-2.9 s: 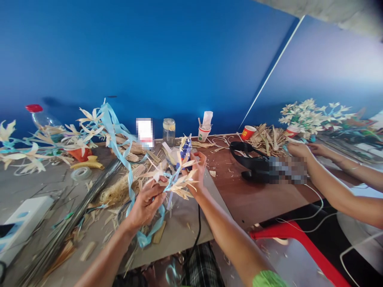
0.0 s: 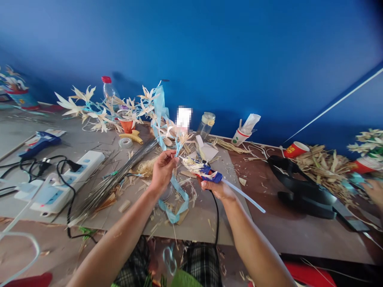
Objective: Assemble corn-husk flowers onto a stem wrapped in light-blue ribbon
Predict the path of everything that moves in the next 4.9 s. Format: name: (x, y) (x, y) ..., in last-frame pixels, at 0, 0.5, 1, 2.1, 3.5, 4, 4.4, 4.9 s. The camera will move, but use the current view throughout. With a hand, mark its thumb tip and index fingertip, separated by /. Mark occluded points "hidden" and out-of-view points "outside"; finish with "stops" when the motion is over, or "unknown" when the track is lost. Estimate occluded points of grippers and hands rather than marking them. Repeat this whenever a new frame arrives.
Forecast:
ribbon-wrapped stem with corn-husk flowers: (177, 148) (179, 149) (176, 149) (197, 164) (190, 161) (193, 162) (195, 162) (199, 165)
blue hot glue gun: (209, 175) (210, 171) (211, 162) (227, 169) stops
single corn-husk flower: (192, 165) (196, 163) (205, 151) (202, 152) (201, 163) (206, 159) (206, 159) (211, 156)
long light-blue ribbon: (178, 199) (179, 199) (181, 199) (186, 201) stops
left hand: (180, 158)/(176, 154) (182, 159)/(177, 155) (179, 157)/(176, 155) (200, 176)/(195, 170) (194, 169)/(191, 170) (197, 173)/(194, 172) (197, 174)/(194, 175) (200, 177)/(197, 176)
right hand: (203, 182)/(198, 178) (203, 178)/(196, 173) (205, 169)/(209, 167) (200, 163)/(202, 169) (193, 168)/(194, 170) (197, 167)/(198, 167) (196, 169)/(195, 169) (200, 172)/(198, 171)

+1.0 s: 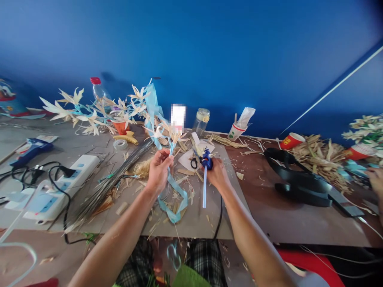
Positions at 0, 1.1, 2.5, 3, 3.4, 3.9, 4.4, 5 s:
ribbon-wrapped stem with corn-husk flowers: (171, 148) (193, 162) (186, 160) (189, 160) (190, 160) (194, 163) (190, 159) (193, 161)
blue hot glue gun: (206, 159) (222, 166) stops
single corn-husk flower: (200, 148) (197, 149) (197, 161) (201, 157) (201, 157) (205, 153) (199, 154) (203, 152)
left hand: (174, 156)/(170, 154) (196, 173)/(191, 168) (190, 168)/(187, 169) (193, 171)/(190, 171) (193, 172)/(190, 173) (196, 175)/(193, 174) (192, 170)/(188, 171) (194, 172)/(192, 171)
right hand: (202, 166)/(206, 164) (195, 161)/(198, 167) (189, 166)/(190, 168) (192, 165)/(193, 165) (191, 167)/(191, 168) stops

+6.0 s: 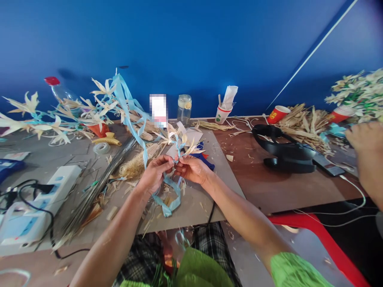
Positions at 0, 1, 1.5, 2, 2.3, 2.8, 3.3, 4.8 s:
ribbon-wrapped stem with corn-husk flowers: (178, 151) (181, 153) (181, 154) (180, 155) (179, 155) (179, 156) (224, 130) (180, 153)
long light-blue ribbon: (169, 195) (164, 197) (163, 201) (171, 198) (171, 196) (171, 195) (170, 178) (165, 188)
left hand: (175, 163)/(172, 164) (175, 163)/(171, 164) (177, 166)/(174, 167) (175, 167)/(173, 165) (176, 165)/(173, 166) (175, 168)/(167, 166) (179, 173)/(180, 165) (176, 164)/(173, 165)
right hand: (179, 160)/(178, 160) (181, 161)/(179, 158) (181, 163)/(179, 160) (182, 162)/(179, 161) (181, 162)/(178, 162) (181, 162)/(180, 160) (216, 134)/(218, 134) (180, 159)/(180, 160)

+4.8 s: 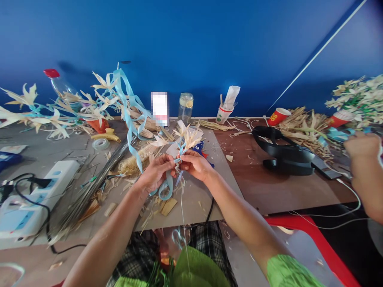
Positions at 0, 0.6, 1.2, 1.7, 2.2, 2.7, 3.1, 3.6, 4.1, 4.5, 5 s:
ribbon-wrapped stem with corn-husk flowers: (181, 151) (180, 152) (180, 153) (178, 155) (181, 156) (180, 155) (179, 156) (178, 157) (178, 159) (181, 157) (180, 157)
long light-blue ribbon: (165, 186) (160, 187) (159, 189) (161, 190) (163, 191) (161, 191) (160, 191) (161, 194) (160, 194) (161, 193) (164, 193)
left hand: (176, 162)/(173, 163) (177, 167)/(171, 165) (178, 169)/(172, 166) (179, 170)/(174, 167) (181, 169)/(176, 170) (182, 168)/(175, 170) (182, 170)/(174, 170) (183, 172)/(176, 174) (181, 175)/(174, 173) (183, 172)/(176, 172) (181, 170)/(177, 171)
right hand: (181, 157)/(180, 158) (180, 159)/(179, 160) (176, 161)/(179, 163) (176, 160)/(181, 162) (176, 162)/(182, 164) (179, 160)/(181, 164) (177, 162)/(178, 163) (173, 163)/(181, 165) (181, 166)/(180, 166) (176, 163)/(182, 164) (179, 163)/(179, 164)

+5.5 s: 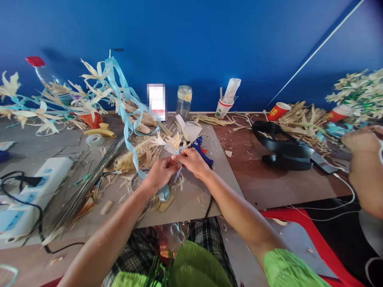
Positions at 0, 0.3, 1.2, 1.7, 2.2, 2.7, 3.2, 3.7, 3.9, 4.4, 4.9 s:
ribbon-wrapped stem with corn-husk flowers: (178, 151) (175, 152) (179, 153) (178, 150) (182, 148) (180, 150) (174, 145) (176, 146) (173, 146) (184, 146) (177, 147)
long light-blue ribbon: (163, 191) (160, 192) (164, 192) (165, 190) (158, 189) (162, 190) (161, 190) (142, 183) (157, 188) (151, 186) (161, 189)
left hand: (181, 167)/(175, 170) (179, 166)/(173, 169) (182, 165)/(175, 169) (181, 165)/(175, 169) (180, 162)/(174, 167) stops

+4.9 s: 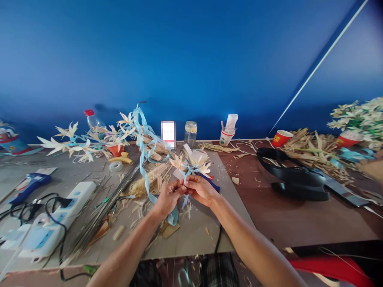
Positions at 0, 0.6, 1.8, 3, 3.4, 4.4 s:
ribbon-wrapped stem with corn-husk flowers: (186, 174) (185, 172) (188, 171) (190, 169) (186, 167) (166, 159)
long light-blue ribbon: (171, 214) (169, 214) (171, 214) (161, 209) (159, 206) (159, 201)
left hand: (188, 186)/(183, 193) (186, 184)/(183, 191) (186, 185)/(184, 192) (189, 187)/(190, 190) (186, 184)/(184, 190) (170, 176)/(170, 179)
right hand: (184, 183)/(185, 185) (183, 180)/(185, 186) (189, 177)/(186, 181) (184, 179)/(192, 183) (185, 180)/(183, 178) (206, 158)/(204, 154)

